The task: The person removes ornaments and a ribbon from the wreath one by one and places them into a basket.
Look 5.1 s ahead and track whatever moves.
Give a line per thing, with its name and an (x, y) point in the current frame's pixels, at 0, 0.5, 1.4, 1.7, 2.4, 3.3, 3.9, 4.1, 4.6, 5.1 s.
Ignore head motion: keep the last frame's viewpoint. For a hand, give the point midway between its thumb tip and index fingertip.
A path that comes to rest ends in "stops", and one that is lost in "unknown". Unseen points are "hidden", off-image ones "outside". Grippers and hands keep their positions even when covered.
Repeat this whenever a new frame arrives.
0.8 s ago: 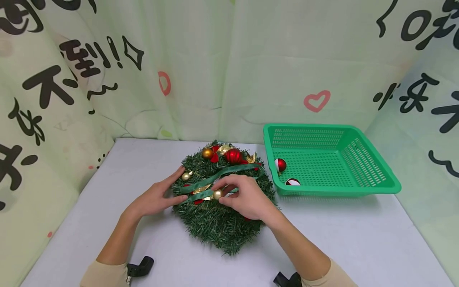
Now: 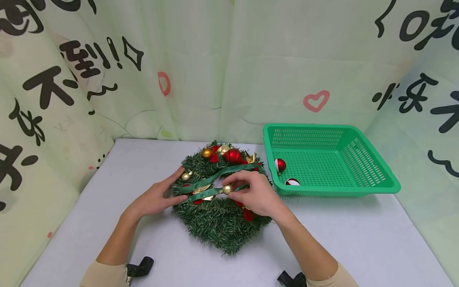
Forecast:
small pale gold ball ornament: (227, 189) (239, 183) (259, 172) (267, 169) (288, 160) (300, 159) (299, 162) (298, 162) (285, 175) (285, 175)
right hand: (232, 189) (243, 184) (264, 173) (271, 169) (290, 159) (302, 158) (302, 162) stops

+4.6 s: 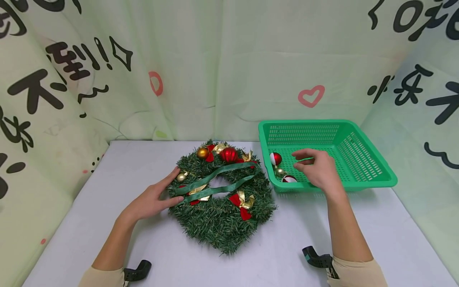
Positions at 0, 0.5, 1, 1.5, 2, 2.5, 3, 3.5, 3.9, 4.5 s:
right hand: (298, 160) (299, 160) (297, 159) (294, 159) (292, 158) (284, 159) (266, 160) (256, 162) (253, 164) (254, 167)

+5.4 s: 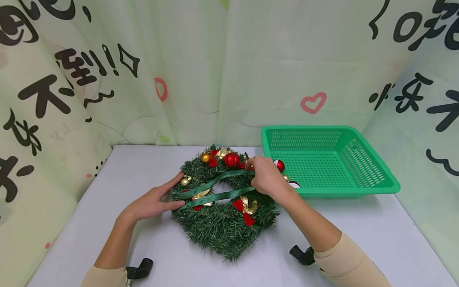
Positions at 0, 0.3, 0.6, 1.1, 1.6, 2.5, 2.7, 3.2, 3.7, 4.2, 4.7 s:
dark green ribbon: (224, 184) (224, 184) (224, 184) (224, 184) (224, 185) (229, 183) (232, 183) (238, 177) (242, 173) (249, 170) (260, 163)
right hand: (257, 174) (259, 173) (259, 174) (257, 175) (258, 175) (261, 169) (263, 166) (268, 159) (275, 154) (281, 148) (289, 140)

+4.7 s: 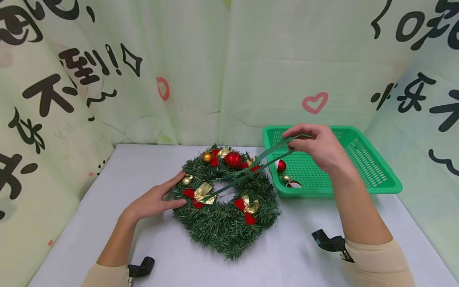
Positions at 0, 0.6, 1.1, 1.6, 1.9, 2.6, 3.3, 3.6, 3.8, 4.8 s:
dark green ribbon: (261, 163) (273, 159) (282, 162) (294, 157) (301, 148) (320, 148) (322, 152) (321, 154) (321, 156) (314, 163)
right hand: (291, 139) (301, 131) (305, 129) (323, 112) (334, 106) (344, 104) (339, 116) (337, 123) (333, 128) (319, 141)

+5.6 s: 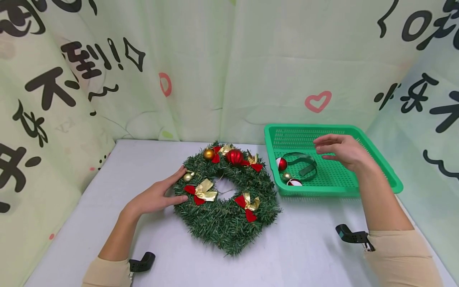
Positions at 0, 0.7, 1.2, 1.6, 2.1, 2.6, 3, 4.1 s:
right hand: (317, 145) (313, 146) (309, 146) (305, 146) (297, 146) (286, 146) (279, 146) (262, 146)

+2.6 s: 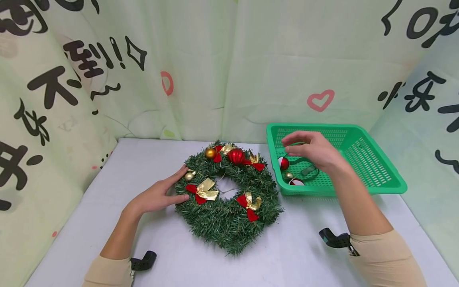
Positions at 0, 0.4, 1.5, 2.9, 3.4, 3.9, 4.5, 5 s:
right hand: (288, 146) (281, 145) (264, 146) (248, 147) (245, 150) (242, 153) (239, 154) (239, 156)

